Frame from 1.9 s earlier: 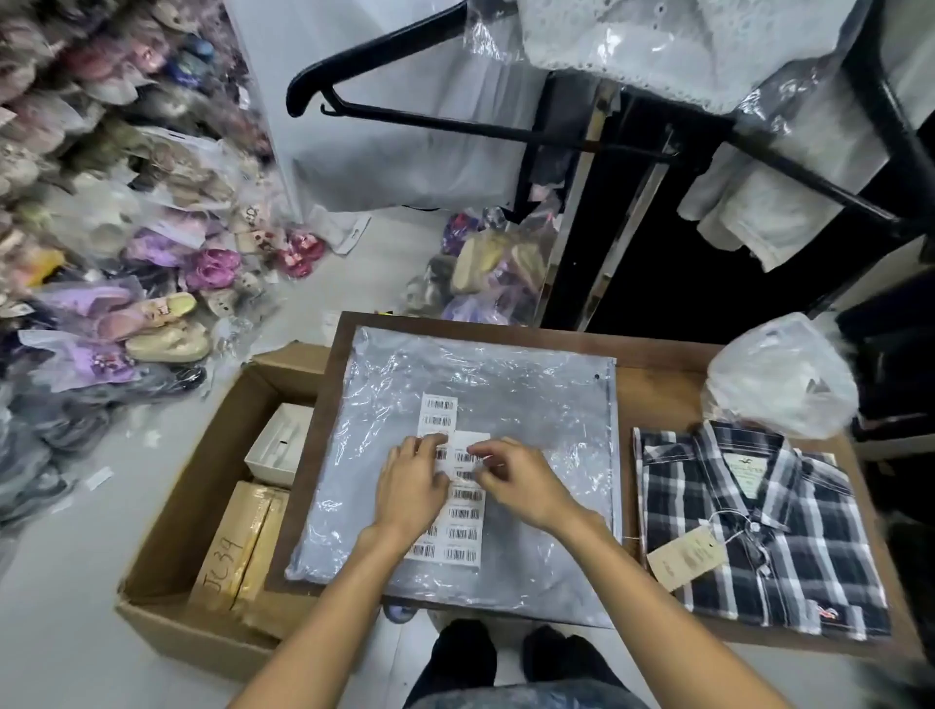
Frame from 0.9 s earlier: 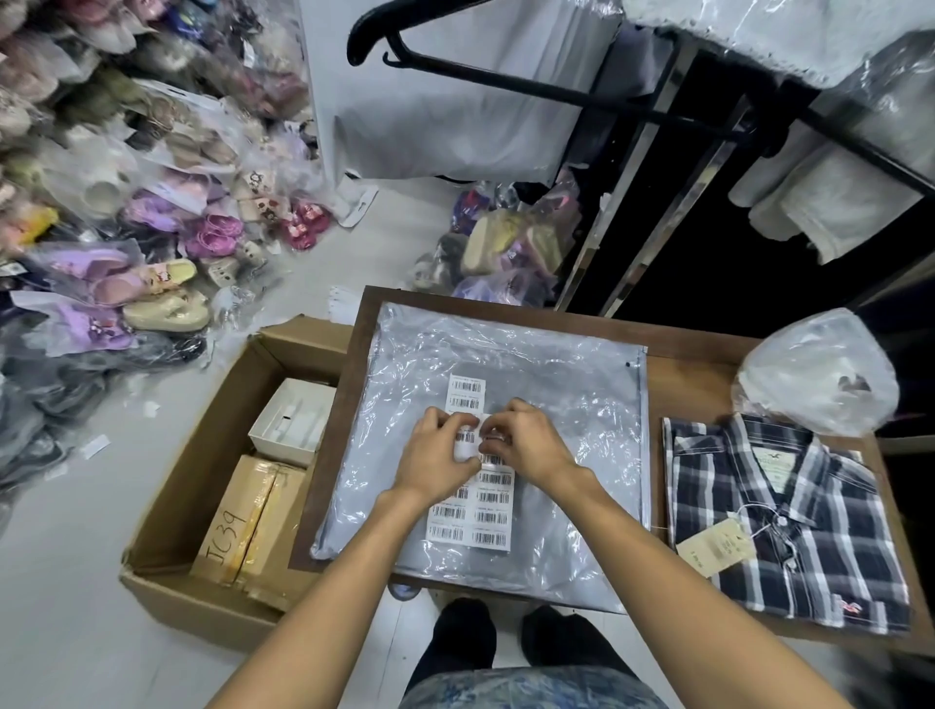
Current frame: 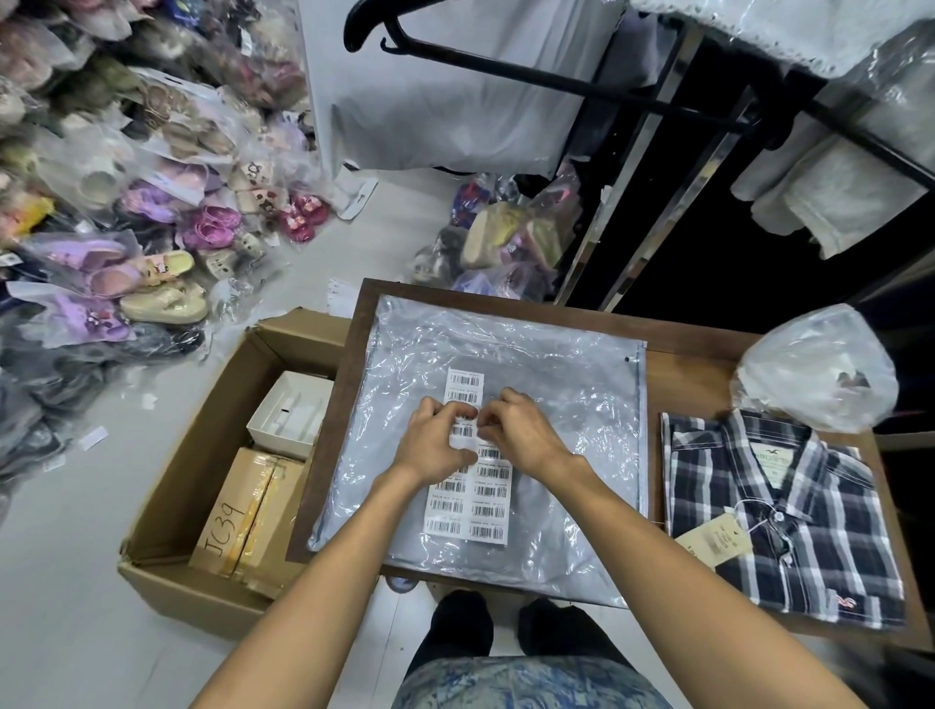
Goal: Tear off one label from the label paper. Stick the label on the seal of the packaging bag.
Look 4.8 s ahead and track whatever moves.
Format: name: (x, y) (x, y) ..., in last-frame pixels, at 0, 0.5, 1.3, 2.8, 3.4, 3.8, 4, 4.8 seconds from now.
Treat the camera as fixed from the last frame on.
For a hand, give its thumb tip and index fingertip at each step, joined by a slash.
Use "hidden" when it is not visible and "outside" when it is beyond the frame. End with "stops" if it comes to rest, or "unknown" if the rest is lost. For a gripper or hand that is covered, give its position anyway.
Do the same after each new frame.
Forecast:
small barcode label: hidden (488, 436) (494, 439) (496, 433) (525, 416) (588, 385) (616, 371) (618, 357)
white sheet of barcode labels: (470, 469) (470, 470) (469, 470) (476, 471) (463, 438) stops
left hand: (471, 457)/(473, 412) (472, 457)/(473, 413) (472, 456)/(471, 412) (497, 431)/(489, 435) (516, 406)/(511, 414) (582, 382)/(575, 389) (602, 369)/(596, 375) (607, 353)/(602, 360)
right hand: (483, 433)/(481, 428) (480, 434)/(477, 425) (485, 431)/(482, 429) (506, 445)/(507, 428) (538, 424)/(535, 430) (609, 387)/(604, 390) (632, 370)/(627, 376) (635, 353)/(635, 361)

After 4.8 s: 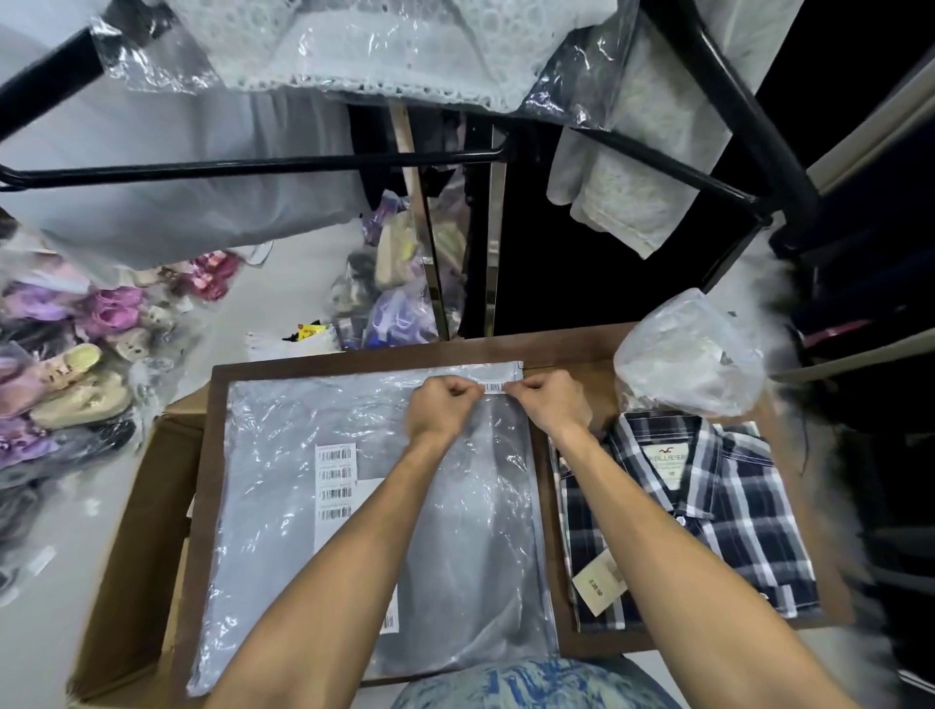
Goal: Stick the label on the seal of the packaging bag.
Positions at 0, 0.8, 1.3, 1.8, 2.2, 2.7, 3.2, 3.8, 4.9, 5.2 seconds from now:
small barcode label: (494, 387) (492, 389) (485, 388) (489, 389) (490, 387) (479, 383) (486, 385) (483, 388) (492, 390) (512, 417)
left hand: (480, 386)/(479, 394) (481, 388)/(480, 396) (480, 388)/(477, 402) (483, 387)/(473, 409) (485, 381)/(462, 408) (475, 376)/(452, 400) (474, 380)/(452, 402) (474, 381)/(453, 401) (472, 379)/(455, 401) (539, 462)/(504, 479)
right hand: (508, 380)/(514, 385) (506, 382)/(513, 389) (497, 382)/(509, 395) (498, 382)/(511, 392) (498, 382)/(511, 391) (476, 378)/(499, 394) (507, 375)/(518, 395) (502, 384)/(516, 403) (508, 379)/(530, 396) (574, 445)/(557, 440)

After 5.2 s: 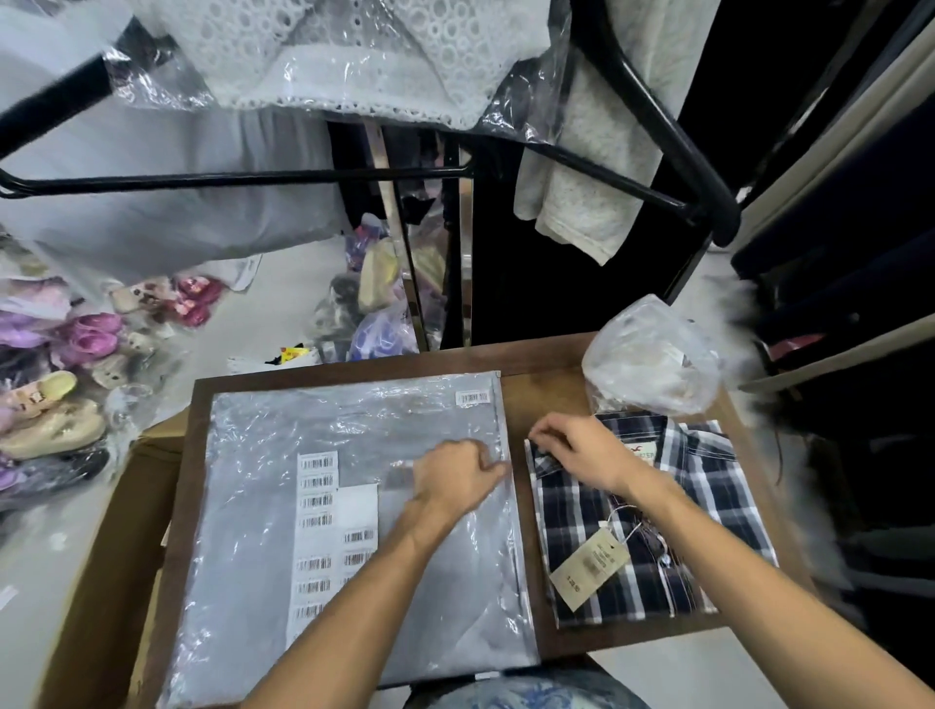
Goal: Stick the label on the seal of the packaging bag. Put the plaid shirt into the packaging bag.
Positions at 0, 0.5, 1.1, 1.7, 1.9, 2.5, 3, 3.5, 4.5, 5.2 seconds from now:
folded plaid shirt: (652, 519) (648, 523) (643, 538) (607, 531) (607, 533) (595, 547) (552, 538) (544, 534) (536, 517) (487, 516)
clear gray zip packaging bag: (354, 529) (354, 529) (352, 528) (348, 530) (348, 532) (369, 519) (370, 514) (365, 514) (362, 529) (365, 530)
left hand: (515, 462)/(481, 480) (512, 512)/(501, 528) (483, 527)/(482, 533) (490, 531)/(475, 539) (500, 526)/(482, 537) (513, 527)/(499, 537) (513, 526)/(499, 537) (519, 527)/(509, 535) (523, 523)/(511, 536) (525, 517)/(513, 533)
right hand: (547, 445)/(532, 441) (560, 475)/(552, 423) (566, 461)/(562, 470) (532, 431)/(536, 414) (541, 435)/(553, 404) (540, 449)/(545, 439) (581, 428)/(594, 418) (605, 482)/(617, 479) (584, 480)/(570, 474) (565, 482)/(567, 476)

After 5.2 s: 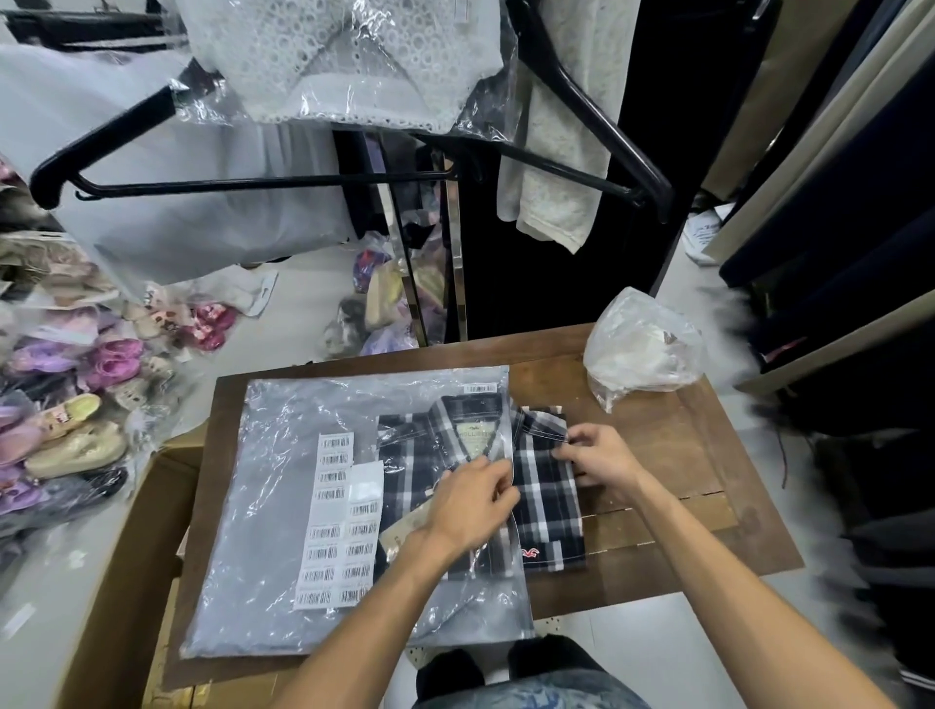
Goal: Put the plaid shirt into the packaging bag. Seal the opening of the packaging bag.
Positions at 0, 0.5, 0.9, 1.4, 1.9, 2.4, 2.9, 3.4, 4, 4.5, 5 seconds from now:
folded plaid shirt: (482, 490) (439, 496) (410, 499) (384, 509) stops
left hand: (514, 481)/(503, 495) (518, 489)/(501, 498) (516, 486)/(502, 492) (521, 488)/(507, 495) (480, 476)/(473, 451) (482, 404)/(485, 374) (486, 404)/(492, 368) (493, 399)/(493, 369) (500, 412)/(491, 372) (492, 416)/(481, 401) (503, 565)/(510, 487)
right hand: (552, 456)/(555, 451) (555, 423)/(527, 453) (542, 411)/(503, 450) (539, 418)/(480, 466) (518, 419)/(507, 445) (503, 369)/(500, 377) (495, 368)/(500, 388) (507, 408)/(506, 426) (519, 461)/(513, 474) (521, 504)/(518, 512) (517, 504)/(523, 523)

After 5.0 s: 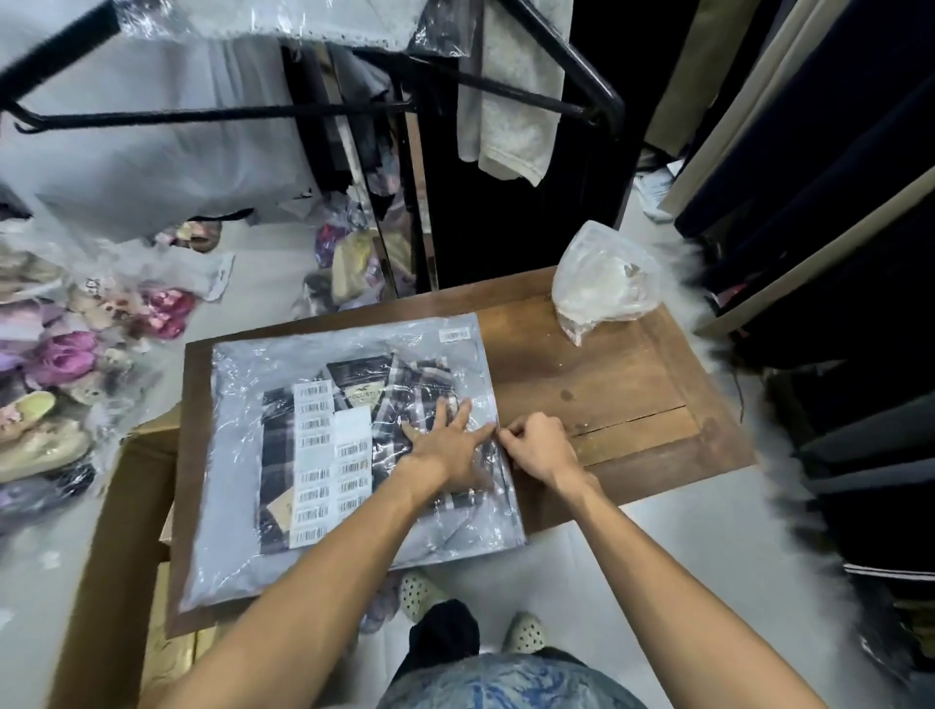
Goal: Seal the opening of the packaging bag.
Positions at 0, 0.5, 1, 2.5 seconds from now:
left hand: (491, 488)/(491, 420) (489, 506)/(490, 422) (488, 506)/(489, 421) (315, 444)/(306, 425)
right hand: (500, 432)/(506, 450) (515, 471)/(516, 491) (527, 530)/(528, 543) (363, 447)/(366, 451)

